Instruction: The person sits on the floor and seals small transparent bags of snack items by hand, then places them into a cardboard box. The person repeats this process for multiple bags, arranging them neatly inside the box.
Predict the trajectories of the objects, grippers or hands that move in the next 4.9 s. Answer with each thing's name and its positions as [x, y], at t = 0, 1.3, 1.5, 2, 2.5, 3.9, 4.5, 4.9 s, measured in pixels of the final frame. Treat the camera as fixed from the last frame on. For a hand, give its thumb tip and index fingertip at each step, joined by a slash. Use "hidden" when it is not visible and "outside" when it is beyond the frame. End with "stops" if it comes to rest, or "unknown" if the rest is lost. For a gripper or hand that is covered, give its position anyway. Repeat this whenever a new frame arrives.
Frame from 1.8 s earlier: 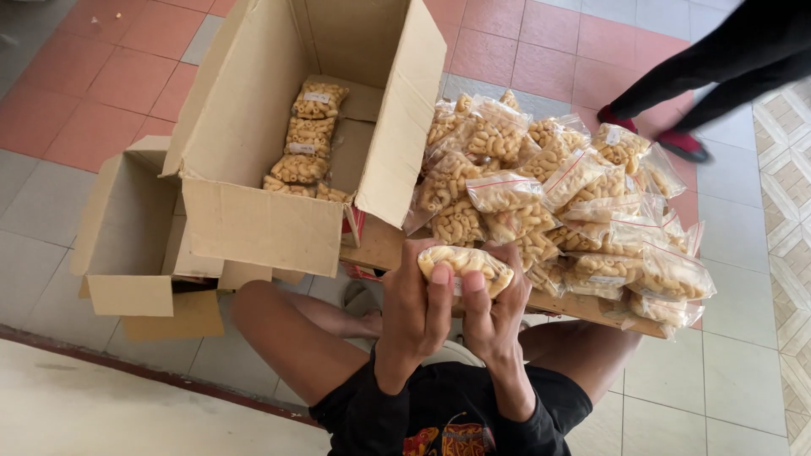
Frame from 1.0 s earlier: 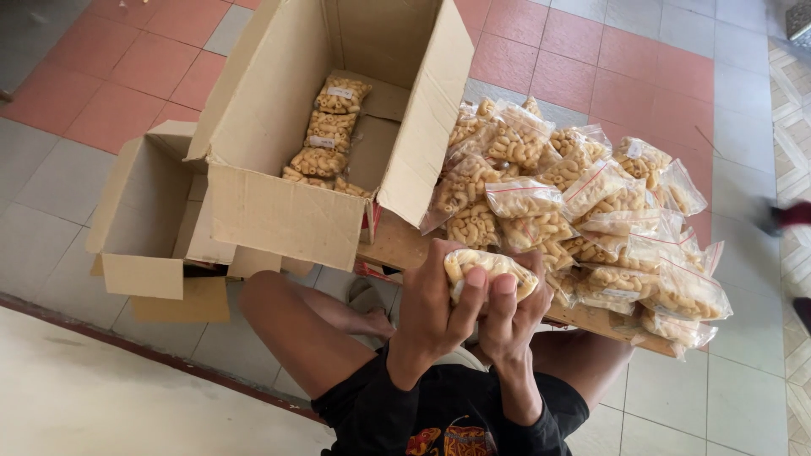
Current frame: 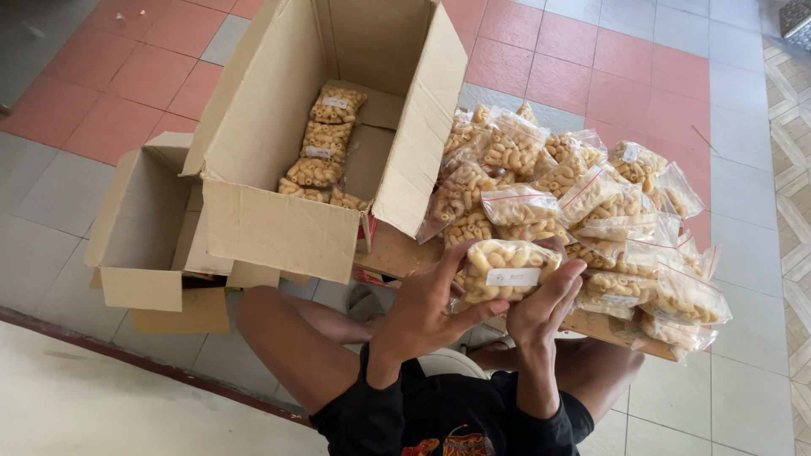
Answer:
clear snack bag with white label: [509, 271] [442, 188] [453, 166] [372, 37] [270, 29] [336, 142] [341, 146] [335, 140]
left hand: [501, 312]/[478, 245] [460, 262]/[430, 213] [410, 255]/[402, 224] [327, 209]/[316, 187] [316, 216]/[325, 180] [343, 211]/[333, 187] stops
right hand: [569, 257]/[525, 233] [517, 235]/[494, 189] [522, 226]/[506, 162] [492, 112]/[473, 89] [354, 89]/[351, 78] [361, 170]/[350, 153] [365, 164]/[364, 159] [363, 157]/[363, 154]

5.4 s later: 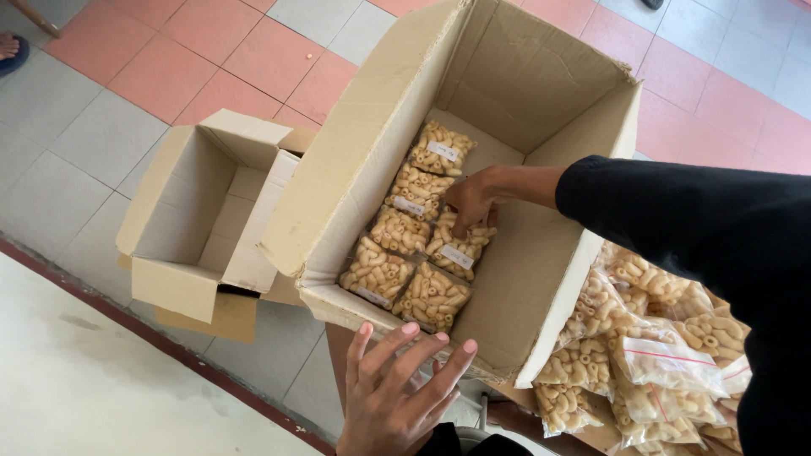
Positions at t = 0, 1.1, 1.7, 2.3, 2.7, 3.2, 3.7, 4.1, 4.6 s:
clear snack bag with white label: [460, 242] [460, 250] [488, 284] stops
clear snack bag with red zip strip: [669, 364] [669, 364] [669, 364] [669, 364] [669, 364] [729, 383] outside outside outside
left hand: [461, 360]/[470, 344] [461, 366]/[469, 346] [463, 384]/[471, 351] [461, 435]/[504, 455] outside outside outside outside outside
right hand: [458, 240]/[449, 211] [466, 226]/[472, 228] [479, 229]/[465, 220] [805, 326]/[787, 241] [676, 380]/[672, 321] [765, 377]/[769, 363] outside outside outside

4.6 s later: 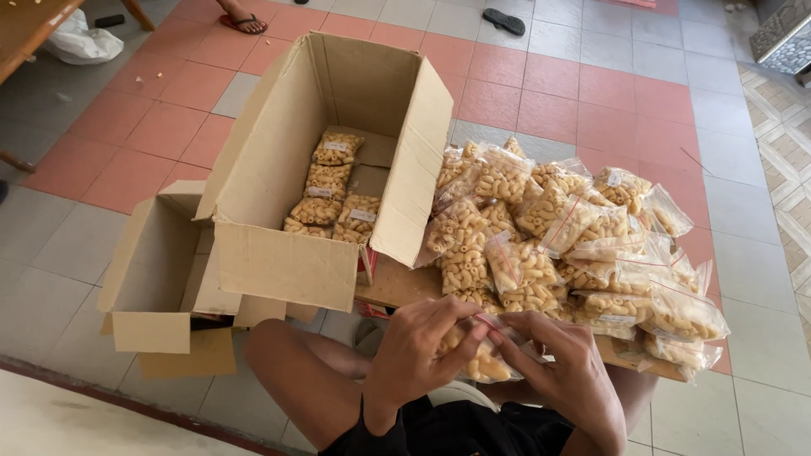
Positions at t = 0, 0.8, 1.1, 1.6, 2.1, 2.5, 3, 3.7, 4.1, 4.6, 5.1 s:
clear snack bag with red zip strip: [483, 351] [489, 360] [488, 378] [482, 372] [486, 359] [489, 369] [490, 373] [486, 371] [490, 376] [494, 374] [492, 369]
left hand: [484, 330]/[481, 317] [490, 339]/[480, 345] [488, 334]/[468, 351] [493, 333]/[460, 347] [481, 332]/[469, 341] [491, 331]/[491, 335] [491, 336]/[493, 336] [487, 341]/[484, 337] [487, 335]/[478, 346] [496, 336]/[493, 340] [494, 330]/[501, 315]
right hand: [494, 342]/[499, 325] [493, 349]/[503, 357] [491, 353]/[505, 361] [483, 353]/[494, 351] [488, 347]/[488, 336] [499, 344]/[507, 347] [496, 345]/[508, 354] [491, 347]/[495, 345] [497, 349]/[497, 348] [500, 350]/[511, 344] [499, 342]/[504, 341]

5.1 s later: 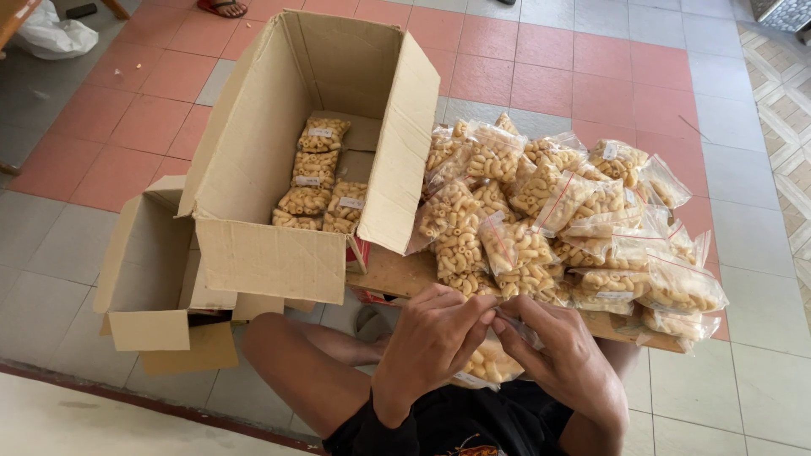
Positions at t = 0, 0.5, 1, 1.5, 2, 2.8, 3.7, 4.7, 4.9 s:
clear snack bag with red zip strip: [489, 356] [488, 362] [482, 371] [486, 366] [487, 367] [481, 358] [489, 360] [466, 371] [465, 368]
left hand: [489, 316]/[496, 300] [490, 322]/[486, 325] [486, 320]/[474, 330] [486, 320]/[483, 321] [483, 320]/[488, 323] [486, 315]/[480, 320] [488, 316]/[473, 328] [461, 312]/[442, 333] [445, 301]/[442, 328]
right hand: [496, 327]/[501, 326] [496, 332]/[512, 347] [484, 339]/[498, 334] [494, 330]/[494, 333] [492, 328]/[497, 338] [490, 334]/[490, 325] [487, 334]/[516, 352] [458, 354]/[482, 363] [454, 356]/[487, 366]

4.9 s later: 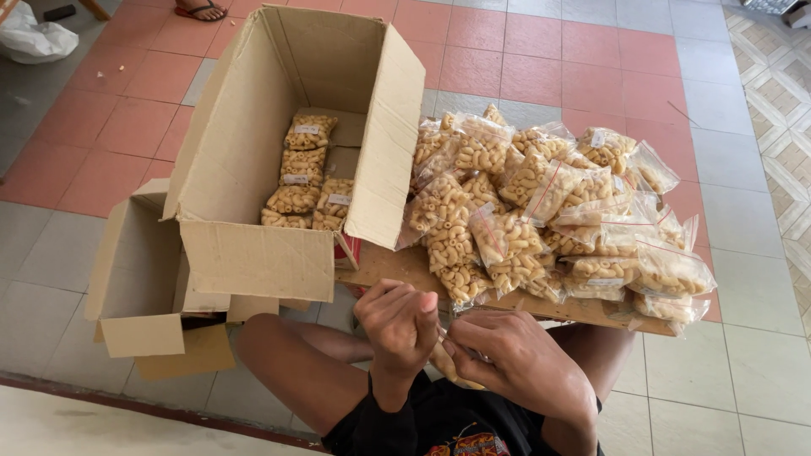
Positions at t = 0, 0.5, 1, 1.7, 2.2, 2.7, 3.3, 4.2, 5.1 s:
clear snack bag with red zip strip: [452, 361] [463, 335] [461, 337] [464, 334] [469, 334] [480, 338] [468, 341] [470, 354] [466, 349]
left hand: [429, 295]/[428, 323] [456, 307]/[475, 284] [473, 314]/[470, 310] [468, 313]/[463, 306] [470, 312]/[471, 309] [479, 314]/[475, 314] [472, 322]/[466, 318] [480, 319]/[460, 326] [472, 319]/[439, 330]
right hand: [442, 350]/[474, 358] [474, 326]/[507, 344] [476, 326]/[507, 345] [475, 324]/[480, 318] [480, 320]/[496, 332] [485, 314]/[511, 334] [471, 320]/[482, 326] [475, 330]/[512, 344] [460, 342]/[475, 348]

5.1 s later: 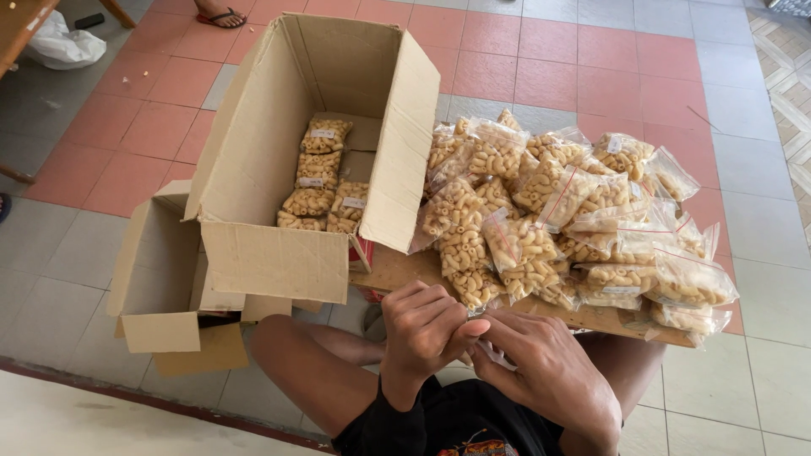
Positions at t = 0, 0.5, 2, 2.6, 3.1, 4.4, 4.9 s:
clear snack bag with red zip strip: [479, 353] [476, 355] [500, 347] [496, 357] [472, 368] [468, 362] [474, 367]
left hand: [486, 323]/[452, 334] [494, 316]/[451, 333] [494, 319]/[491, 323] [496, 315]/[476, 329] [497, 322]/[452, 339] [390, 306]/[423, 316] [496, 308]/[468, 328]
right hand: [473, 346]/[488, 352] [468, 343]/[487, 347] [493, 335]/[505, 338] [497, 334]/[532, 352] [478, 347]/[502, 362] [481, 343]/[510, 360] [481, 341]/[500, 354]

